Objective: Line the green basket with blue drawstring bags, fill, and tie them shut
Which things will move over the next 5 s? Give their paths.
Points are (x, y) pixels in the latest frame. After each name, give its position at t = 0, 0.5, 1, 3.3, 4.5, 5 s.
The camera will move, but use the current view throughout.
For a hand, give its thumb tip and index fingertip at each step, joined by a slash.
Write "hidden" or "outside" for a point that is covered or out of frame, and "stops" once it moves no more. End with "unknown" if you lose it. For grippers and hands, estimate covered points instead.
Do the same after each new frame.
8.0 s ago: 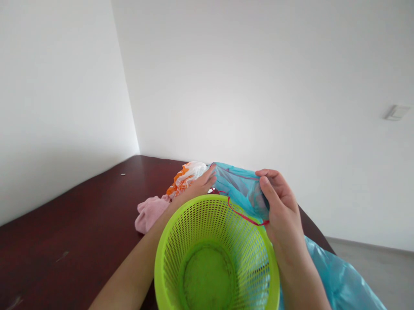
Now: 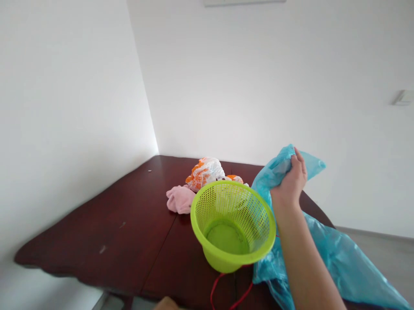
blue drawstring bag: (275, 179) (295, 210) (314, 239) (305, 240) stops
blue drawstring bag: (340, 263) (340, 263) (284, 282) outside outside outside

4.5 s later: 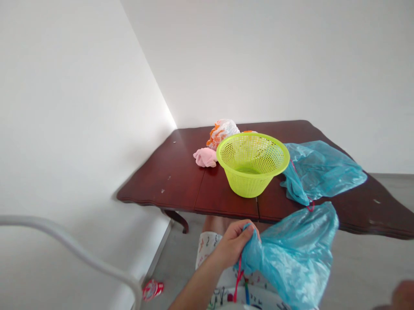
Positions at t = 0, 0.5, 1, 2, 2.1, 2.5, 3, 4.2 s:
blue drawstring bag: (294, 254) (289, 237) (280, 239) (268, 289) (266, 297) (271, 293) outside outside
left hand: (253, 224)/(254, 240) (245, 218)/(246, 233) (253, 235)/(262, 245) (234, 272)/(236, 275) (223, 265)/(226, 266) (227, 252)/(230, 244) (209, 228)/(204, 237) outside/(211, 300)

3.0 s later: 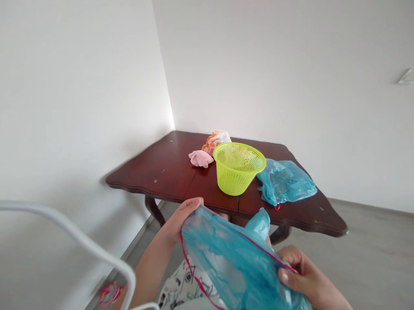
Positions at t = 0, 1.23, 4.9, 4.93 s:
blue drawstring bag: (239, 263) (239, 251) (237, 164) (237, 164)
left hand: (204, 200)/(196, 211) (188, 254)/(196, 253) (212, 142)/(215, 141) (213, 142)/(216, 141)
right hand: (278, 262)/(290, 277) (288, 237)/(296, 253) (240, 163)/(237, 162) (243, 161)/(239, 161)

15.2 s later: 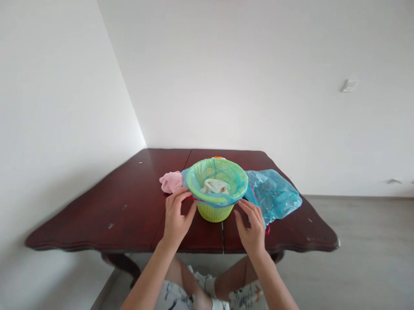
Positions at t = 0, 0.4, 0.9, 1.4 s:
blue drawstring bag: (217, 182) (211, 186) (216, 191) (221, 174)
left hand: (194, 202)/(192, 195) (196, 199)/(197, 200) (199, 176)/(197, 180) (190, 140)/(189, 151)
right hand: (239, 213)/(237, 203) (240, 204)/(236, 206) (247, 187)/(251, 190) (255, 156)/(256, 161)

